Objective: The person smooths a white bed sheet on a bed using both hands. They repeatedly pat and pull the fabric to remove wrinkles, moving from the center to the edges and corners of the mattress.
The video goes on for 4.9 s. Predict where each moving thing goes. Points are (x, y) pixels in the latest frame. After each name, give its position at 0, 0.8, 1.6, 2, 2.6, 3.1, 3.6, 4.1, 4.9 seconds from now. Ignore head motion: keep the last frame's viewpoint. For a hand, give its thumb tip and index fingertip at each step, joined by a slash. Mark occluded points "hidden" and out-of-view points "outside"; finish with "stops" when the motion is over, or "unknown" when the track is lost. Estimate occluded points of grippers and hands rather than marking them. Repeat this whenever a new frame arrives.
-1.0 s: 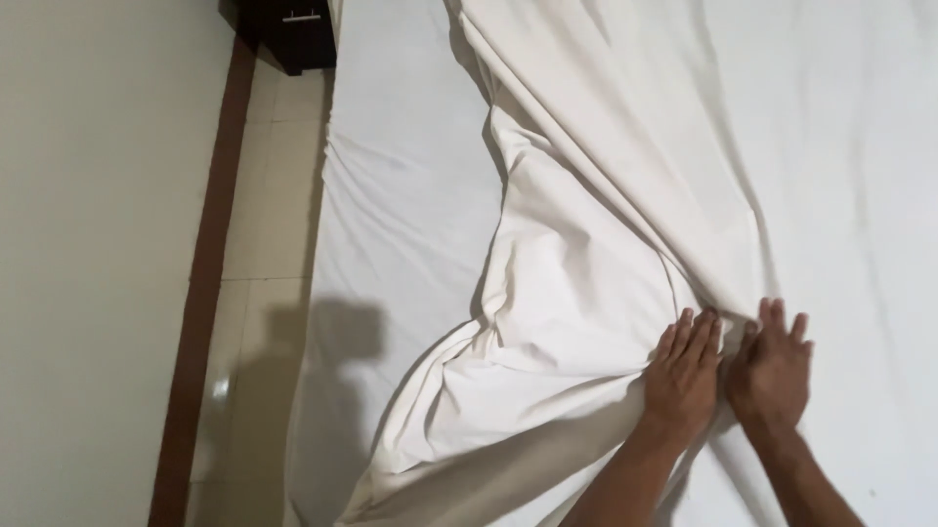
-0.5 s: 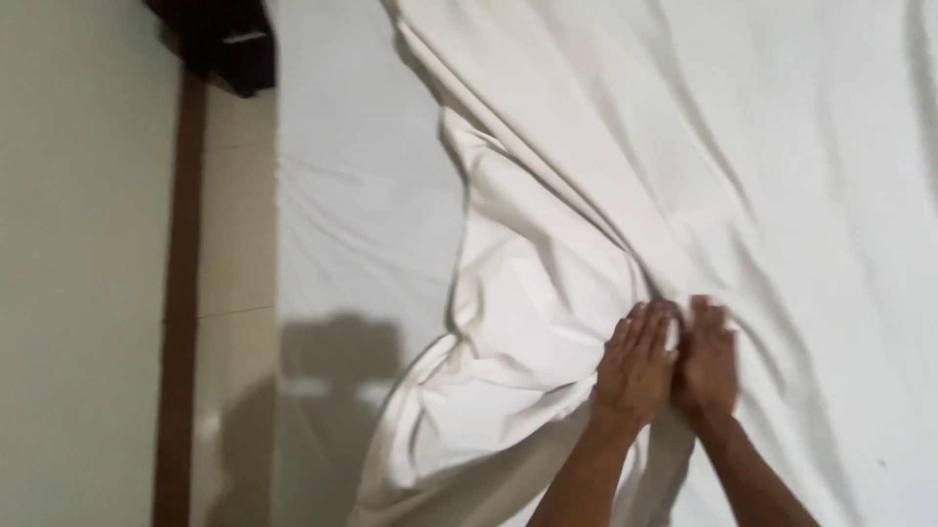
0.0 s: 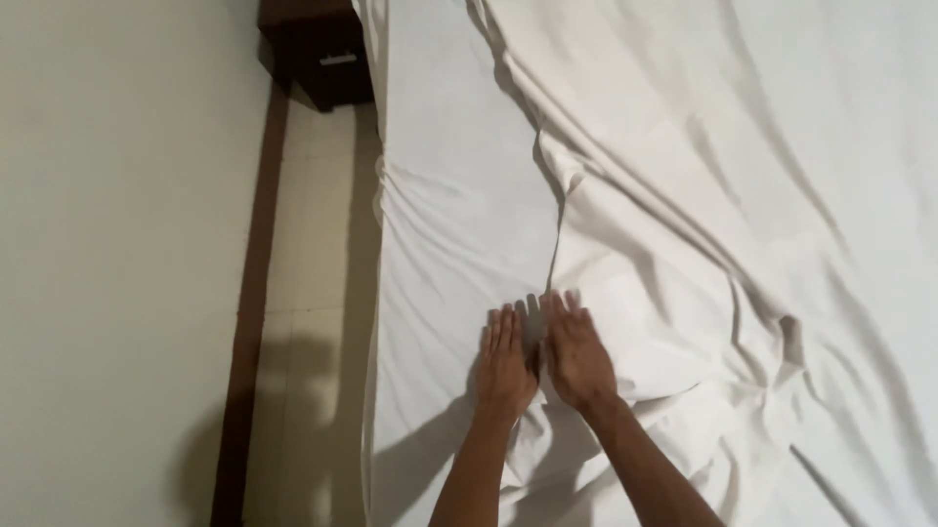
white bed sheet: (696, 285) (638, 260) (608, 256) (617, 252) (617, 263) (624, 278) (622, 320) (638, 306) (597, 279)
left hand: (537, 344)/(512, 310) (519, 334)/(505, 301) (457, 312)/(446, 284) (389, 302)/(372, 278) (397, 298)/(373, 271) (574, 283)/(553, 248) (613, 299)/(606, 263) (716, 354)/(711, 321) (533, 233)/(518, 195)
right hand: (548, 332)/(550, 293) (524, 336)/(517, 300) (469, 313)/(456, 281) (400, 302)/(389, 274) (422, 283)/(432, 247) (594, 256)/(626, 225) (651, 275)/(659, 247) (756, 341)/(768, 323) (561, 242)/(583, 215)

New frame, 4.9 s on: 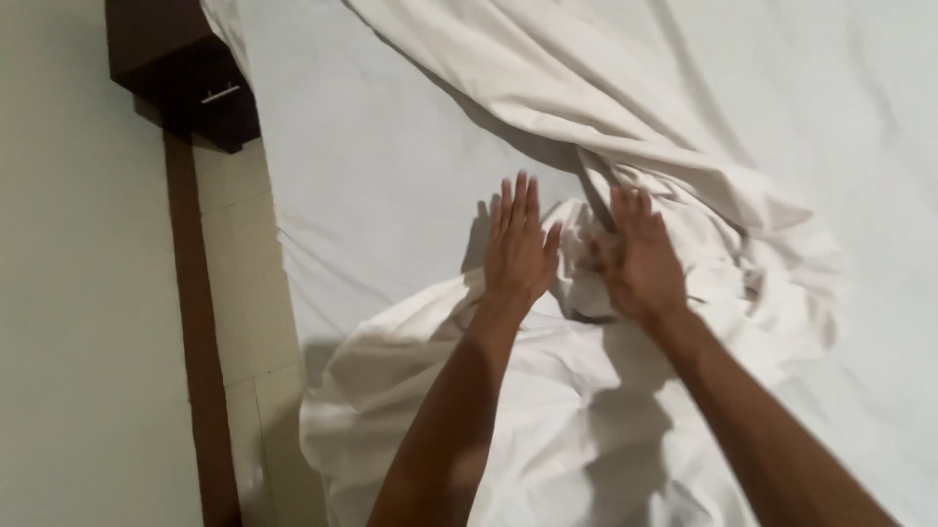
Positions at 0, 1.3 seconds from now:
white bed sheet: (652, 271) (566, 287)
left hand: (558, 224)/(531, 178) (392, 245)/(370, 209)
right hand: (600, 232)/(620, 191) (402, 221)/(404, 184)

